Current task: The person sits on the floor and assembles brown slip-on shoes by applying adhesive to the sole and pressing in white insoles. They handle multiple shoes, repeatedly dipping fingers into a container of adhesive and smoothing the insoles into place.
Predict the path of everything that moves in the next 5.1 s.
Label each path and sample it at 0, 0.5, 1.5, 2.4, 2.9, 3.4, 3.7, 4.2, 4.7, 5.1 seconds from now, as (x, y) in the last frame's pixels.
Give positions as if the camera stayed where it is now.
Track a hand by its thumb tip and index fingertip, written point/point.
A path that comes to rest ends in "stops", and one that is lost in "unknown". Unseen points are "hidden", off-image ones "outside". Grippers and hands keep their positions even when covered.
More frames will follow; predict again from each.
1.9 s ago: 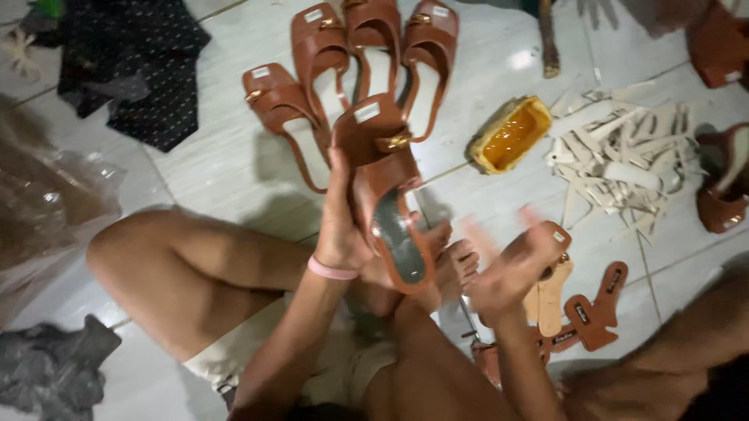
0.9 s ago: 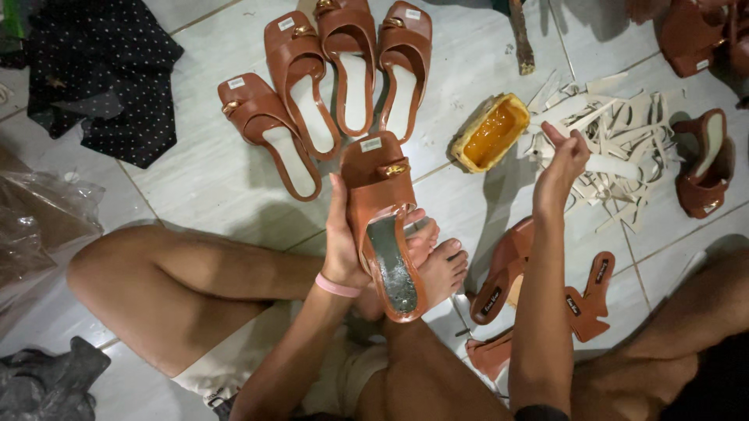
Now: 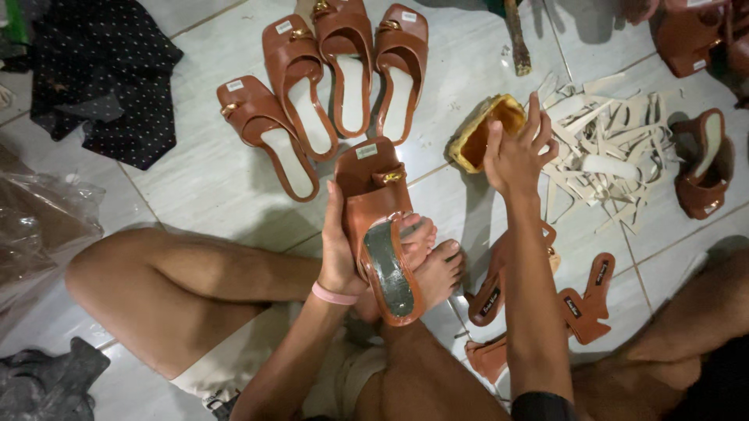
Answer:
brown slip-on shoe with gold buckle: (379, 228) (373, 225) (371, 221) (387, 208) (375, 196) (382, 201) (384, 195) (368, 199) (375, 196) (382, 202)
left hand: (322, 189)/(398, 192) (320, 184)/(385, 181) (316, 183)/(385, 180) (337, 171)/(398, 165) (318, 158)/(381, 146) (334, 170)/(381, 150) (329, 166)/(387, 154) (313, 156)/(386, 157) (319, 154)/(389, 153) (326, 154)/(397, 160)
right hand: (495, 126)/(487, 121) (546, 142)/(520, 133) (583, 163)/(548, 146) (409, 287)/(392, 236) (392, 303)/(385, 249) (396, 259)/(391, 220) (395, 281)/(387, 238) (398, 304)/(390, 261) (390, 308)/(388, 256) (395, 311)/(390, 260)

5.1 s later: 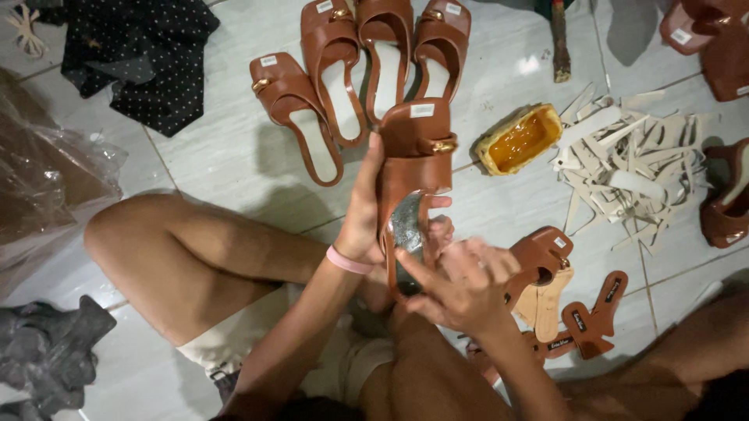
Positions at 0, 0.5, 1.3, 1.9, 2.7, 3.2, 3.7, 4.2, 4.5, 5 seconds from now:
brown slip-on shoe with gold buckle: (413, 193) (401, 211) (400, 215) (399, 214) (399, 212) (406, 206) (417, 211) stops
left hand: (364, 138)/(432, 153) (356, 156)/(422, 172) (357, 162)/(418, 170) (357, 164)/(416, 172) (356, 160)/(417, 165) (356, 159)/(422, 161) (365, 171)/(434, 169) (368, 170)/(439, 170) stops
right hand: (414, 304)/(413, 253) (551, 144)/(538, 134) (534, 156)/(516, 152) (526, 161)/(509, 154) (553, 153)/(530, 155) (649, 265)/(647, 207) (443, 261)/(429, 216) (441, 251)/(432, 214) (437, 254)/(431, 219) (436, 252)/(441, 211)

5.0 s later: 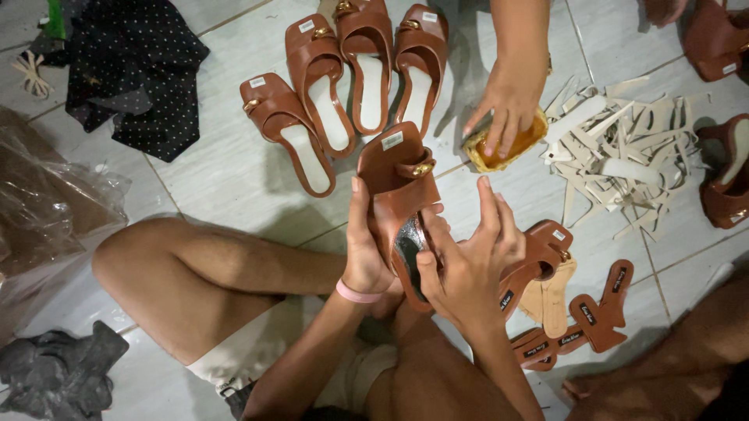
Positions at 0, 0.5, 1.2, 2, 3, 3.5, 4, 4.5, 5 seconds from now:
brown slip-on shoe with gold buckle: (400, 210) (406, 209) (402, 205) (405, 204) (344, 209) (378, 228) (394, 196) stops
white insole: (575, 117) (575, 117) (575, 117) (575, 117) (575, 117) (575, 117) (575, 117) (583, 127) (571, 189)
left hand: (350, 182)/(421, 174) (355, 181)/(426, 176) (347, 180)/(418, 172) (357, 182)/(426, 173) (307, 178)/(346, 158) (377, 196)/(378, 185) (373, 202)/(355, 178) (333, 207)/(342, 201) (518, 225)/(518, 202)
right hand: (421, 250)/(425, 210) (418, 250)/(430, 214) (398, 257)/(404, 230) (406, 266)/(406, 232) (456, 311)/(430, 268) (494, 228)/(489, 206) (562, 121)/(611, 121) (592, 144)/(612, 133) (579, 217)/(606, 200)

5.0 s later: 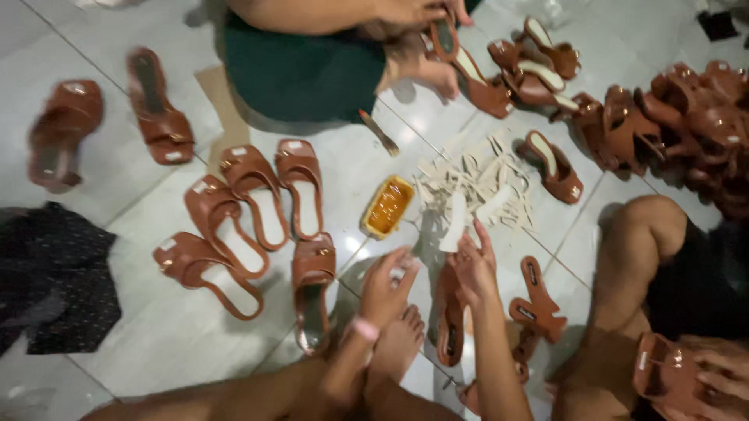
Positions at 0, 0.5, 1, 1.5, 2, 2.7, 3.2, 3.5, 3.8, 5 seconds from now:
white insole: (454, 222) (459, 252) (462, 253) (452, 255) (373, 277) (375, 266) (381, 267) (414, 246) (440, 235) (467, 193)
left hand: (415, 268)/(409, 251) (437, 231)/(439, 222) (430, 251)/(434, 223) (413, 299)/(412, 283) (350, 324)/(346, 306) (353, 334)/(335, 298) (332, 327)/(323, 308) (329, 339)/(324, 321) (334, 347)/(334, 333) (332, 330)/(328, 314)
right hand: (463, 241)/(477, 221) (467, 268)/(475, 244) (471, 271)/(486, 244) (451, 279)/(465, 247) (372, 321)/(384, 280) (379, 307)/(389, 274) (381, 307)/(395, 274) (407, 288)/(421, 261) (435, 273)/(447, 253) (464, 222)/(485, 207)

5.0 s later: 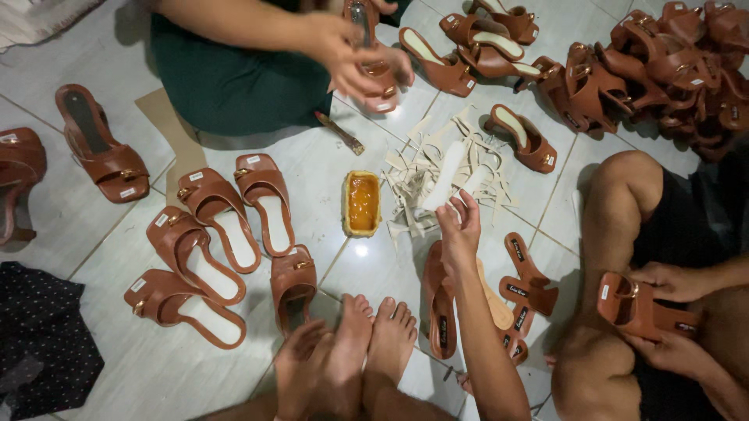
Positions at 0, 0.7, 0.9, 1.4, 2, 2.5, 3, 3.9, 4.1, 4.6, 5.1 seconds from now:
white insole: (444, 177) (444, 176) (455, 169) (467, 150) stops
white insole: hidden hidden hidden hidden hidden hidden hidden outside outside (533, 98) (443, 200)
white insole: hidden hidden hidden hidden hidden hidden hidden outside outside (547, 4) (540, 37)
left hand: (326, 341)/(320, 325) (313, 324)/(346, 300) (322, 324)/(364, 311) (333, 285)/(352, 270) (418, 148)/(416, 150) (457, 78)/(458, 63) (453, 70)/(447, 65) (444, 113)/(438, 107) (448, 106)/(441, 97) (466, 121)/(465, 112) (421, 210)/(416, 199)
right hand: (441, 209)/(461, 191) (454, 200)/(474, 184) (461, 193)/(476, 178) (464, 161)/(479, 149) (491, 157)/(505, 140) (564, 17)/(569, 16) outside outside (589, 5)/outside (562, 107)/(586, 86) (454, 235)/(489, 201)

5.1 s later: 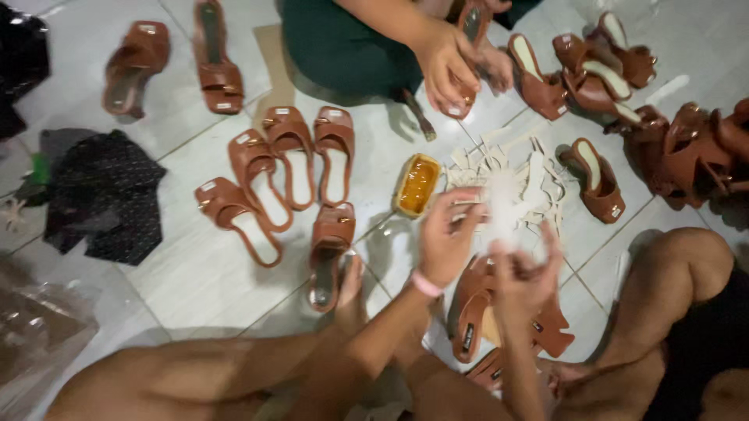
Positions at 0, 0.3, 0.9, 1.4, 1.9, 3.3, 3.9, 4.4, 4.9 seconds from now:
white insole: (503, 210) (384, 240) (357, 235) (358, 238) (354, 236) (357, 245) (358, 240) (346, 238) (169, 274)
left hand: (481, 212)/(480, 201) (375, 248)/(374, 225) (364, 250)/(348, 214) (361, 249)/(352, 217) (357, 249)/(346, 215) (355, 250)/(365, 210) (356, 247)/(368, 204) (344, 248)/(353, 205) (172, 285)/(155, 236)
right hand: (502, 247)/(548, 227) (400, 274)/(436, 233) (439, 181)/(436, 174) (428, 174)/(429, 164) (450, 173)/(445, 164) (419, 227)/(386, 205) (405, 282)/(378, 251) (441, 301)/(396, 256) (544, 168)/(485, 62)

